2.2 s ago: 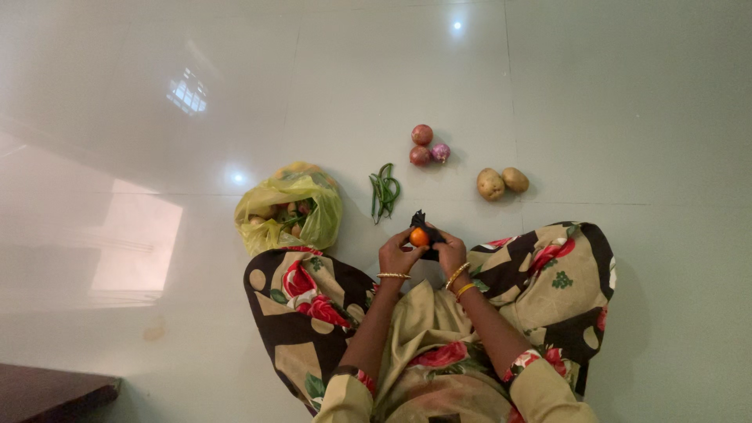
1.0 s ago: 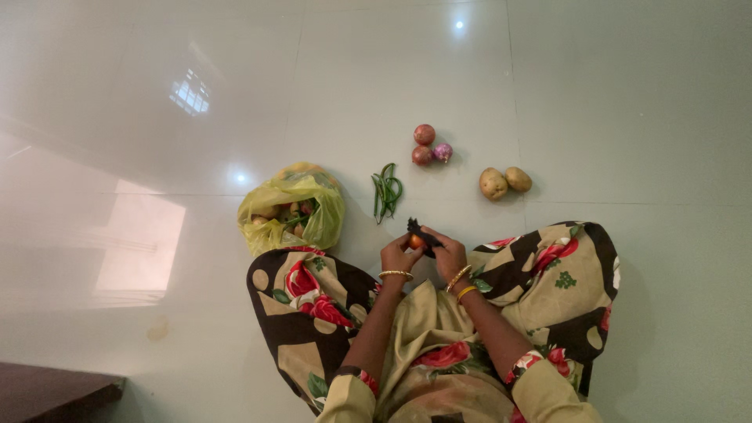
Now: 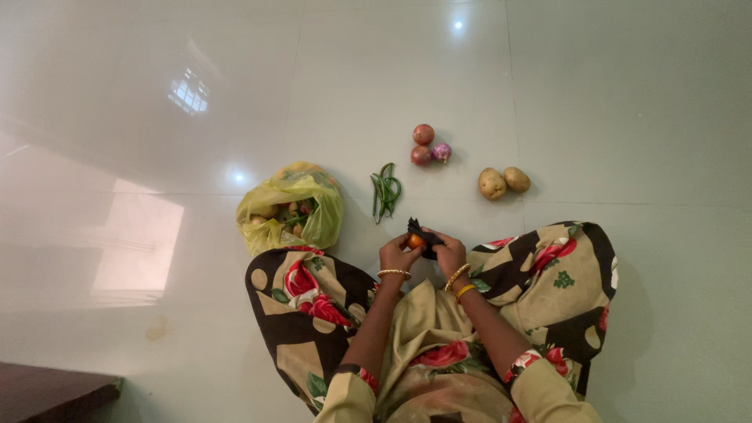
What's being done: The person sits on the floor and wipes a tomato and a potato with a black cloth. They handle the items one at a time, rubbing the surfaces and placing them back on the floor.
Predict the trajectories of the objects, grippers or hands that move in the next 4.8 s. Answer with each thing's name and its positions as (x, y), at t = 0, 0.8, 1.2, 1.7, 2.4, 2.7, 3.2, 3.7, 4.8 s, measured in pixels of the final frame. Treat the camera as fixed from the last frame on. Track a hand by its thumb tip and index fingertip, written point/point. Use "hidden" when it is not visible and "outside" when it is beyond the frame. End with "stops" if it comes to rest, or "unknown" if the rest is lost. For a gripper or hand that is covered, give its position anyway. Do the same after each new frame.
right hand: (435, 247)/(427, 230) (434, 243)/(427, 227) (430, 249)/(426, 237) (433, 244)/(429, 235) (436, 247)/(434, 246) (434, 245)/(432, 236) (429, 248)/(426, 238) (433, 245)/(429, 235) (429, 252)/(418, 234)

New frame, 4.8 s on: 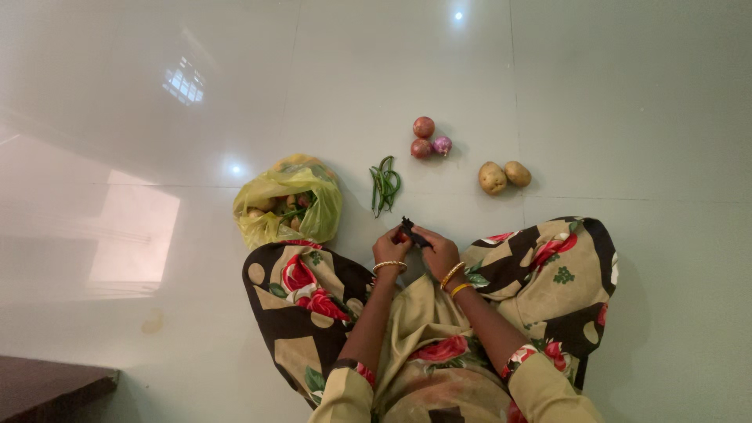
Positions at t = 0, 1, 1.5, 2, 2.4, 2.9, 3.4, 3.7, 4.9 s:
black cloth: (414, 234) (429, 234) (410, 232) (420, 230) (428, 232) (410, 232) (419, 227) (407, 234) (427, 231)

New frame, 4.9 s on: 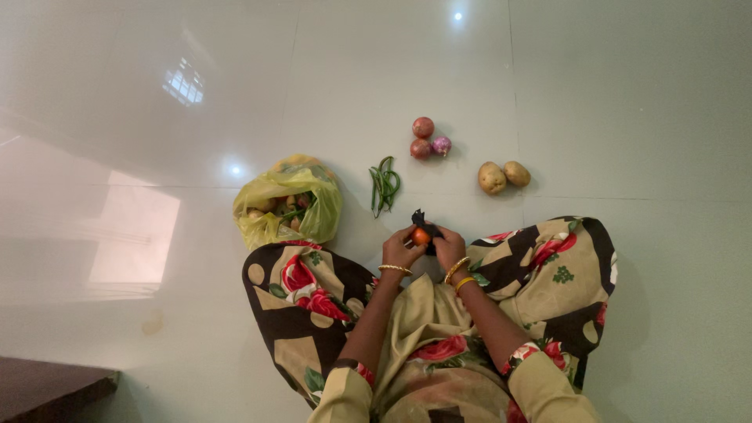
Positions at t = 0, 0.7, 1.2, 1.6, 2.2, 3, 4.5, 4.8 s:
black cloth: (428, 230) (433, 232) (412, 232) (428, 228) (417, 229) (413, 232) (429, 234) (428, 230)
right hand: (435, 238)/(427, 222) (435, 238)/(430, 232) (428, 247)/(414, 225) (435, 236)/(428, 220) (431, 240)/(423, 223) (428, 244)/(417, 227) (435, 242)/(431, 241) (433, 241)/(431, 239)

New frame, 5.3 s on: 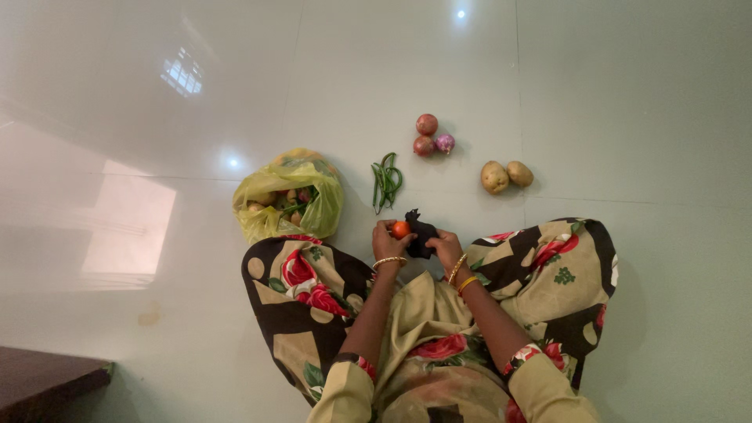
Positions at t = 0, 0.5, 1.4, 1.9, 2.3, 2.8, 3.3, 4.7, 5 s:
small orange-red tomato: (399, 229) (421, 235) (420, 235) (422, 234) (413, 236) (423, 235) (421, 235) (422, 230) (421, 229)
left hand: (415, 236)/(392, 224) (430, 244)/(415, 223) (427, 241)/(415, 225) (427, 243)/(416, 226) (421, 242)/(409, 226) (430, 243)/(417, 225) (426, 241)/(414, 227) (428, 240)/(417, 217) (423, 234)/(413, 219)
right hand: (428, 241)/(421, 236) (434, 236)/(427, 224) (435, 236)/(428, 221) (436, 234)/(429, 218) (433, 241)/(423, 221) (436, 235)/(429, 220) (436, 235)/(427, 219) (437, 235)/(430, 227) (436, 236)/(429, 217)

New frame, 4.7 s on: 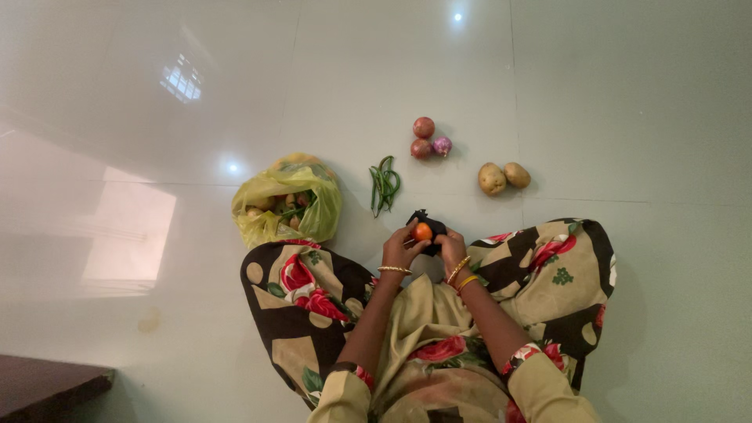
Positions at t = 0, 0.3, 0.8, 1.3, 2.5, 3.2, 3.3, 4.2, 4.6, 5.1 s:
black cloth: (432, 229) (425, 224) (429, 230) (428, 223) (426, 223) (435, 231) (435, 230) (419, 226) (423, 224) (410, 232)
left hand: (427, 242)/(417, 219) (422, 236)/(413, 221) (425, 241)/(417, 224) (425, 241)/(417, 223) (426, 244)/(417, 224) (430, 245)/(426, 222) (429, 241)/(424, 222) (414, 233)/(408, 222) (422, 240)/(412, 224) (415, 238)/(404, 225)
right hand: (437, 237)/(429, 229) (435, 238)/(428, 219) (434, 237)/(428, 229) (437, 235)/(430, 218) (437, 235)/(429, 215) (439, 238)/(434, 229) (441, 238)/(435, 227) (435, 238)/(422, 219) (435, 234)/(427, 217) (431, 244)/(414, 226)

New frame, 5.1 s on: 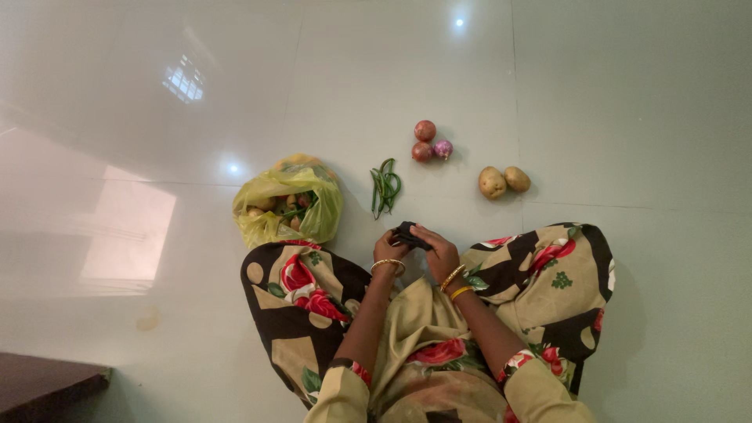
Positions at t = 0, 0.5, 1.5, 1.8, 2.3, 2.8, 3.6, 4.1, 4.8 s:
black cloth: (410, 235) (428, 233) (418, 233) (414, 236) (426, 230) (424, 230) (424, 228) (419, 231) (433, 235)
right hand: (431, 247)/(415, 229) (434, 241)/(429, 228) (432, 245)/(421, 227) (431, 245)/(419, 228) (436, 243)/(429, 226) (437, 242)/(428, 224) (434, 244)/(429, 223) (430, 241)/(424, 223) (435, 242)/(429, 238)

